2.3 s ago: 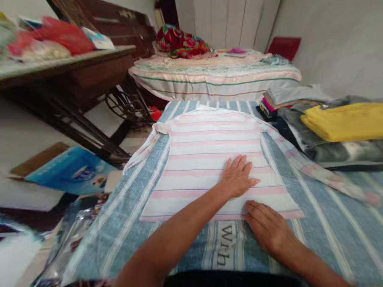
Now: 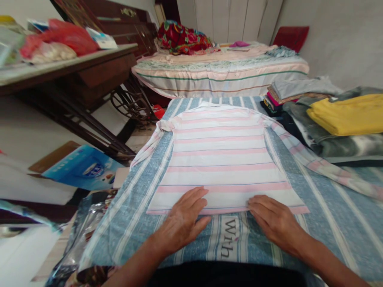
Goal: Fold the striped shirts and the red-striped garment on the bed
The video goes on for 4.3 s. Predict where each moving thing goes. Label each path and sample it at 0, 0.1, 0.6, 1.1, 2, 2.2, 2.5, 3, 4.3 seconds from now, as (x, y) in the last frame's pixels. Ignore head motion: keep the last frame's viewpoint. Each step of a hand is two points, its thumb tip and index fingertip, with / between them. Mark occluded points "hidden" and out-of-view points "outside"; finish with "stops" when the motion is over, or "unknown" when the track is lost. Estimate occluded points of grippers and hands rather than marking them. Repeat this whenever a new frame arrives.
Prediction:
left hand: (206, 217)/(207, 209) (201, 218)/(204, 210) (195, 215)/(205, 210) (189, 219)/(202, 213) (189, 219)/(201, 210) (189, 219)/(201, 210) (189, 218)/(200, 209) (196, 206)/(199, 196) (209, 172)/(207, 155)
right hand: (257, 211)/(247, 210) (256, 209)/(248, 209) (256, 206)/(249, 209) (261, 220)/(247, 215) (257, 219)/(245, 215) (257, 219)/(245, 214) (256, 219)/(244, 212) (253, 213)/(246, 205) (244, 196)/(251, 173)

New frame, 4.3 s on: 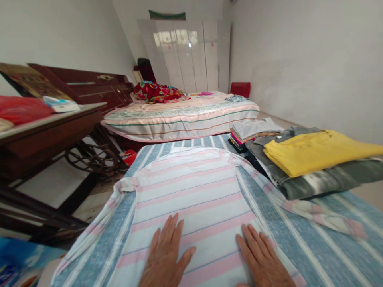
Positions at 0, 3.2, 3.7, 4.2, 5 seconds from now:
white and pink striped long-sleeve shirt: (191, 211) hidden (187, 219) (184, 221) (184, 215)

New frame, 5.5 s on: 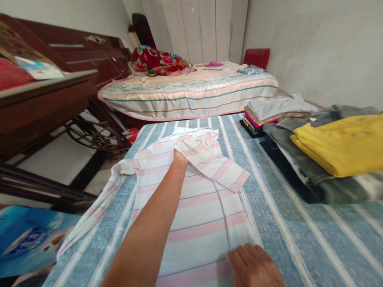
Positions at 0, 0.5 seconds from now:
right hand: (239, 259)/(235, 270) (214, 277)/(218, 239)

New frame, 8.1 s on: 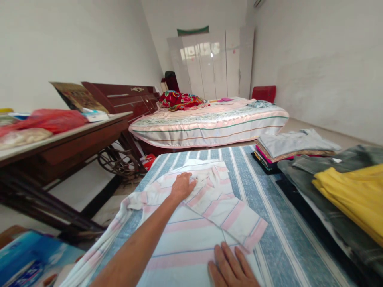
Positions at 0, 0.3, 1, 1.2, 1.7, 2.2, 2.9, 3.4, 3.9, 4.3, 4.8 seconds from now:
white and pink striped long-sleeve shirt: (193, 231) (190, 230) (189, 225) (191, 225) (190, 228) (196, 241) (195, 261) (182, 280) (180, 280) outside (188, 282)
left hand: (194, 181)/(192, 176) (197, 180)/(192, 176) (189, 180)/(191, 181) (186, 184)/(187, 185) (187, 190)/(189, 187) (182, 237)/(187, 230) outside outside/(199, 275) outside/(180, 250) (180, 277)/(180, 270) (185, 271)/(183, 267)
right hand: (213, 272)/(210, 264) (220, 269)/(211, 247) (218, 175)/(218, 170) (217, 175)/(217, 171) (217, 174)/(217, 169) (235, 205)/(238, 200) (245, 211)/(248, 206) (202, 239)/(202, 237) (182, 261)/(180, 247) outside/(185, 285) outside

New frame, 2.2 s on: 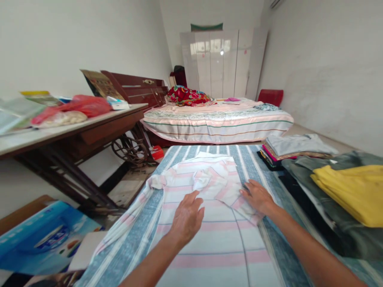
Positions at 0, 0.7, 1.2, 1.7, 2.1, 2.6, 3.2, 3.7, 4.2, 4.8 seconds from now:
white and pink striped long-sleeve shirt: (206, 217) (205, 232) (202, 236) (200, 236) (201, 241) (205, 239) (206, 247) (204, 244) (207, 253) (202, 242)
left hand: (200, 208)/(203, 204) outside (223, 262)/(214, 235) (212, 243)/(197, 218) (200, 234)/(199, 231) (203, 232)/(200, 229) (204, 233)/(202, 232) (201, 233)/(200, 229) (168, 225)/(166, 220) (157, 241)/(157, 249)
right hand: (241, 190)/(244, 188) (250, 196)/(252, 192) (218, 209)/(217, 208) (202, 222)/(200, 214) (212, 243)/(207, 236) (265, 284)/(259, 285) outside outside outside (238, 255)/(237, 263)

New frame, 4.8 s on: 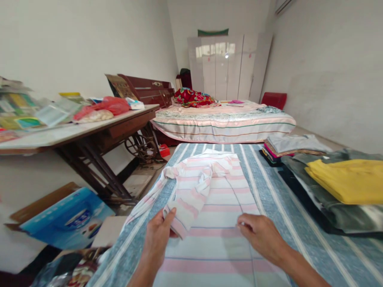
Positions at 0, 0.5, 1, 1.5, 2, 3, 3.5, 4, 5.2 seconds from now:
white and pink striped long-sleeve shirt: (212, 213) (208, 201) (209, 197) (210, 193) stops
left hand: (178, 208)/(177, 216) (178, 211)/(174, 201) (209, 176)/(208, 174) (193, 166)/(191, 167) (187, 171)/(189, 172) (219, 176)/(216, 179) (215, 162)/(214, 162) (215, 161)/(217, 159) (228, 180)/(228, 180)
right hand: (240, 225)/(240, 232) (225, 177)/(224, 180) (226, 177)/(224, 180) (227, 178)/(225, 179) (228, 179)/(226, 179) (227, 177)/(226, 178) (227, 177)/(226, 180) (226, 177)/(226, 181) (234, 168)/(233, 166)

